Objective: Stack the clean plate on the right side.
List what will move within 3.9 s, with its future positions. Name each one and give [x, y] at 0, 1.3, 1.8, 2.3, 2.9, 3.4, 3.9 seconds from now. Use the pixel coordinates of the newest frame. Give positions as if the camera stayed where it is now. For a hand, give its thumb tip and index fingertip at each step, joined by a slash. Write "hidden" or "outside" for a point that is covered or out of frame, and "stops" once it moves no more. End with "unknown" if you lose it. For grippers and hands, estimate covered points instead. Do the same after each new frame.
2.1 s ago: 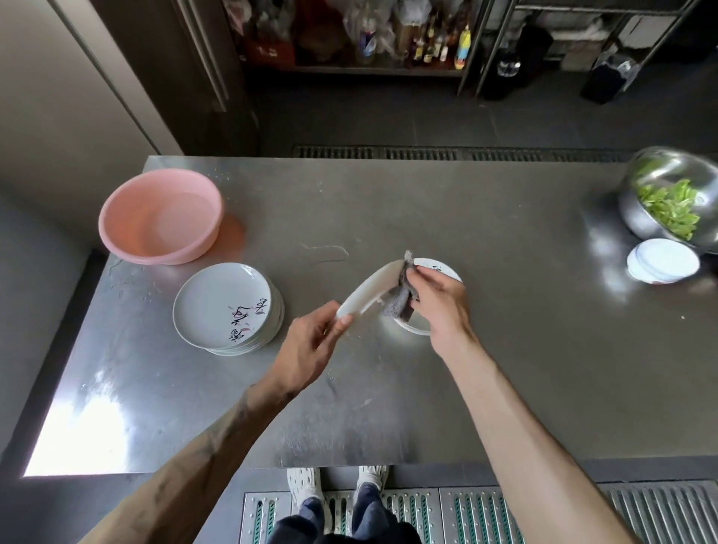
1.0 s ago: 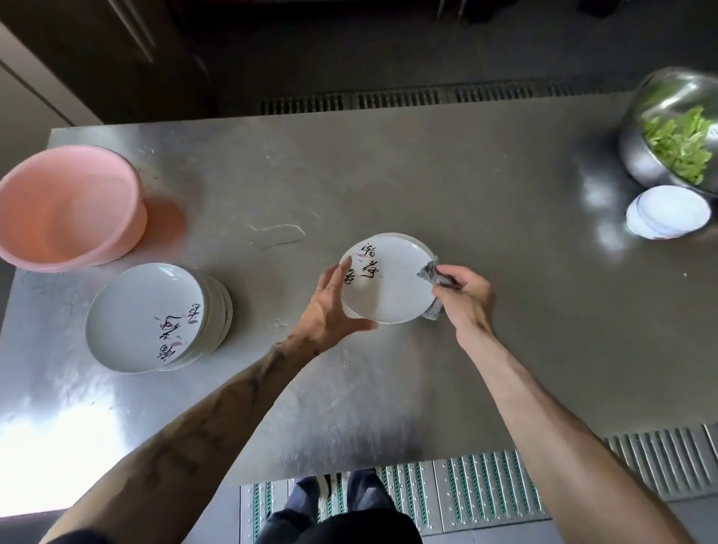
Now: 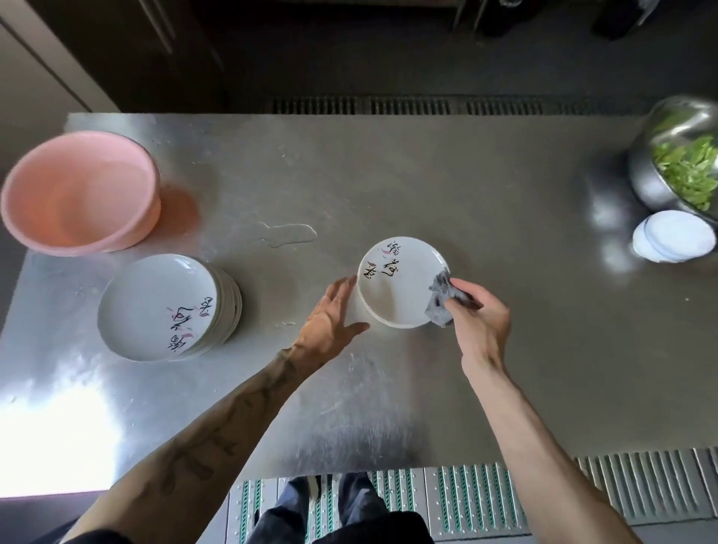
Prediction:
gray cleaning cloth: [443, 298] [315, 343] [316, 337] [322, 346] [301, 326] [283, 342] [292, 330]
white plate with calligraphy: [158, 306] [168, 311] [299, 353] [312, 360] [325, 354] stops
left hand: [366, 323]/[351, 274] [131, 351]/[128, 326] [254, 372]/[260, 343] [290, 392]/[265, 336] [303, 395]/[268, 334] stops
right hand: [448, 305]/[451, 281] [324, 345]/[320, 321] [325, 341]/[323, 319] [330, 371]/[326, 351] [309, 348]/[307, 325] [283, 362]/[283, 342] [303, 347]/[296, 332]

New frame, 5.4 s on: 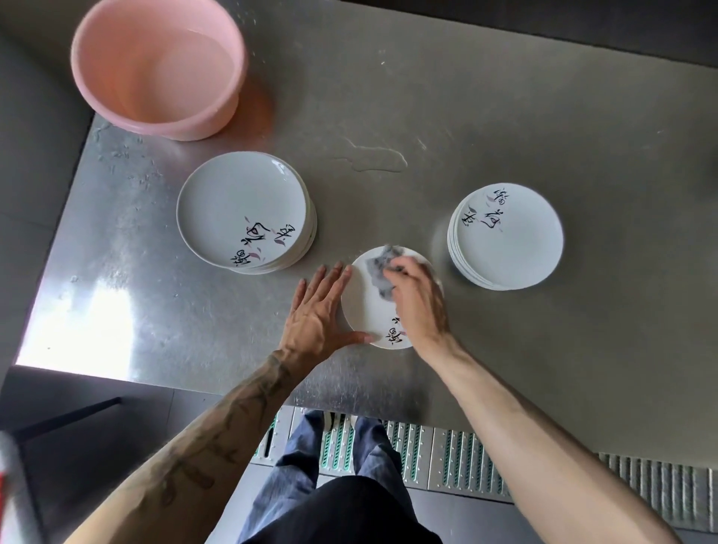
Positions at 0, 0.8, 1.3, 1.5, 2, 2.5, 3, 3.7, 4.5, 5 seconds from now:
gray cleaning cloth: [383, 270] [408, 279] [415, 292] [406, 311] [360, 308] [361, 317] [366, 316] [415, 314] [437, 327] [474, 305]
white plate with calligraphy: [392, 297] [392, 297] [392, 297] [392, 297] [392, 297] [392, 297] [392, 297] [392, 297] [397, 299] [398, 280]
left hand: [377, 337]/[345, 265] [378, 338]/[347, 266] [379, 339]/[351, 265] [380, 339]/[351, 265] [373, 342]/[351, 268] [373, 340]/[350, 267] [374, 342]/[352, 267] [378, 340]/[354, 266] [386, 349]/[390, 287] [383, 320]/[407, 294]
right hand: [397, 289]/[381, 278] [436, 302]/[414, 286] [440, 317]/[422, 301] [429, 334]/[413, 314] [373, 319]/[360, 300] [386, 339]/[368, 321] [387, 339]/[368, 321] [432, 337]/[421, 318] [452, 348]/[450, 324] [486, 320]/[493, 298]

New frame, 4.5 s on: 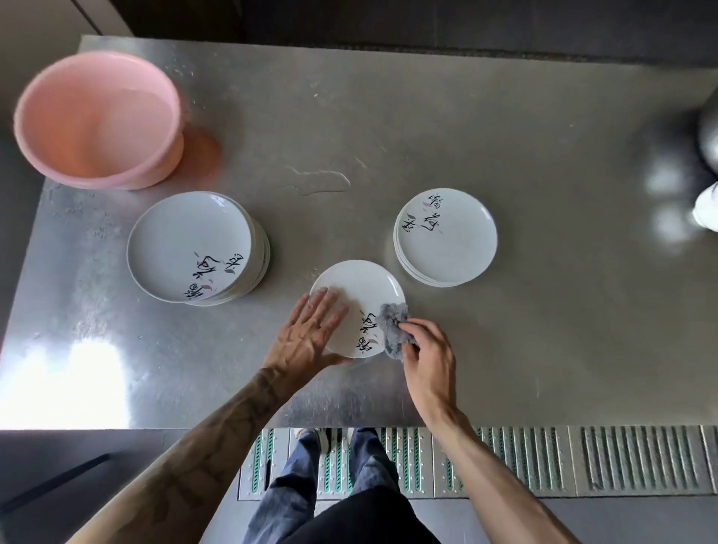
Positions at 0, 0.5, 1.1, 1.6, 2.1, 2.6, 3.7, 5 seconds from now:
gray cleaning cloth: [393, 329] [417, 303] [319, 248] [360, 228] [308, 238] [356, 214] [388, 234] [329, 276]
white plate with calligraphy: [358, 308] [355, 292] [348, 300] [337, 286] [344, 294] [338, 278] [337, 284] [326, 260]
left hand: [349, 358]/[344, 298] [337, 329]/[357, 302] [314, 295]/[336, 298] [297, 286]/[324, 279] [306, 288]/[334, 284] [297, 280]/[327, 270] [283, 290]/[316, 278] [289, 266]/[321, 264]
right hand: [409, 347]/[403, 324] [430, 316]/[432, 294] [360, 275]/[333, 248] [368, 239]/[370, 209] [360, 266]/[327, 229] [381, 257]/[366, 214] [407, 255]/[399, 220] [353, 299]/[343, 264]

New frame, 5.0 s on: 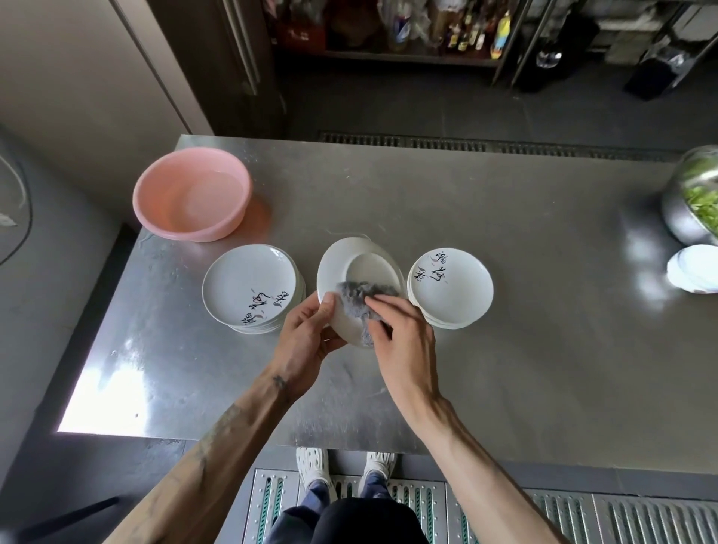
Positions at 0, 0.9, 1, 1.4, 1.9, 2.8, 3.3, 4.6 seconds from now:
gray cleaning cloth: [360, 302] [362, 301] [352, 301] [365, 302] [351, 296] [342, 265] [436, 279] [486, 298]
white plate with calligraphy: [360, 288] [357, 283] [360, 283] [358, 282] [356, 279] [358, 315] [394, 291] [450, 284]
left hand: [334, 292]/[355, 292] [335, 288]/[358, 292] [337, 289]/[359, 294] [335, 287]/[355, 288] [332, 287]/[355, 287] [340, 305]/[355, 310] [382, 312]/[385, 304] [437, 322]/[424, 269]
right hand: [377, 319]/[370, 294] [366, 324]/[367, 295] [357, 326]/[357, 295] [356, 317]/[368, 296] [348, 316]/[350, 297] [357, 277]/[347, 263] [437, 268]/[436, 260] [488, 299]/[493, 292]

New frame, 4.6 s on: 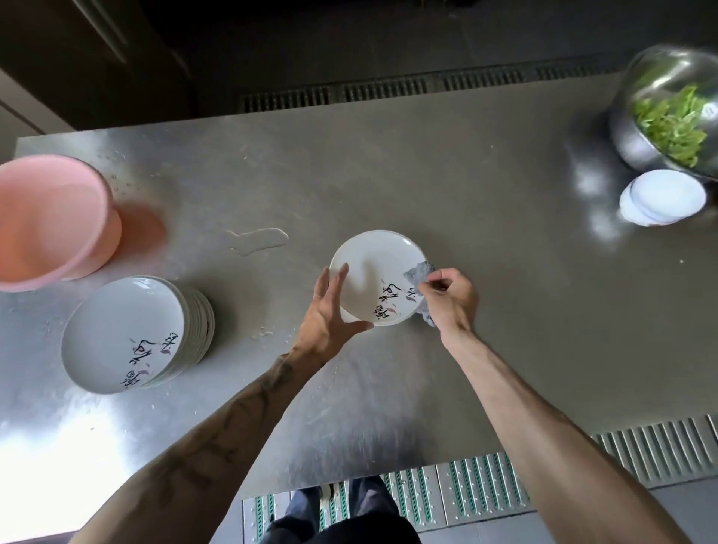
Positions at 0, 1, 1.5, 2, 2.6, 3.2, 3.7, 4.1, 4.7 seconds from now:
gray cleaning cloth: [421, 288] [325, 317] [285, 339] [277, 345] [301, 359] [288, 340] [260, 357] [254, 362] [277, 347]
white plate with calligraphy: [123, 334] [123, 334] [137, 331] [256, 357] [303, 367] [317, 366] stops
left hand: [368, 327]/[343, 266] [170, 349]/[167, 334] [88, 368]/[73, 354] [192, 383]/[193, 359] [271, 402]/[239, 352] [284, 418]/[242, 352] stops
right hand: [423, 289]/[428, 279] [332, 311]/[326, 300] [292, 334]/[285, 321] [285, 340]/[283, 319] [302, 377]/[307, 352] [288, 363]/[291, 339] [264, 380]/[261, 361] [254, 384]/[251, 365] [282, 363]/[278, 348]

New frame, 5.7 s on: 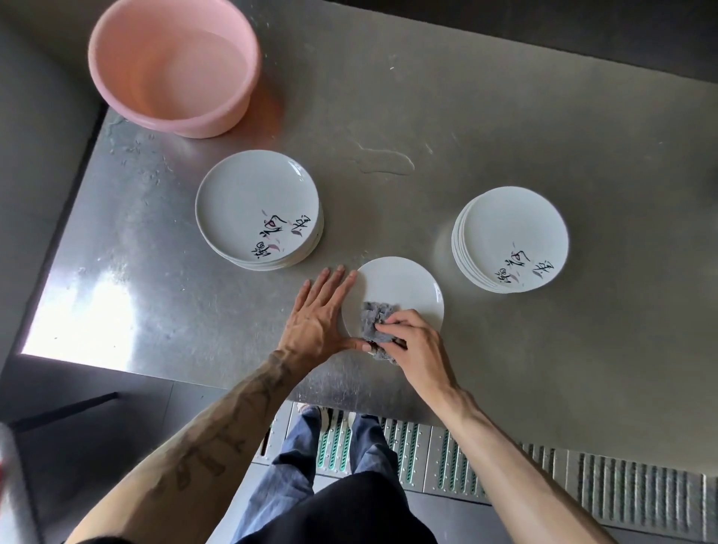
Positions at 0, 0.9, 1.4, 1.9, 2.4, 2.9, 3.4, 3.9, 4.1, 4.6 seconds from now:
gray cleaning cloth: [378, 325] [365, 322] [395, 330] [410, 300] [410, 307] [405, 334] [388, 336] [435, 310] [440, 316] [470, 271]
white plate with calligraphy: [393, 308] [393, 308] [393, 308] [393, 308] [393, 308] [393, 308] [393, 308] [393, 308] [392, 305] [415, 279]
left hand: [375, 350]/[350, 270] [374, 352]/[351, 271] [375, 351]/[353, 270] [376, 352]/[355, 270] [377, 352]/[356, 270] [378, 350]/[356, 269] [378, 350]/[356, 269] [387, 359]/[395, 300] [389, 350]/[402, 306] [421, 296]/[408, 299]
right hand: [382, 345]/[378, 325] [371, 339]/[367, 327] [404, 347]/[399, 337] [419, 324]/[414, 312] [427, 325]/[418, 316] [404, 350]/[404, 337] [387, 355]/[389, 343] [440, 332]/[439, 317] [447, 332]/[447, 319] [478, 279]/[496, 256]

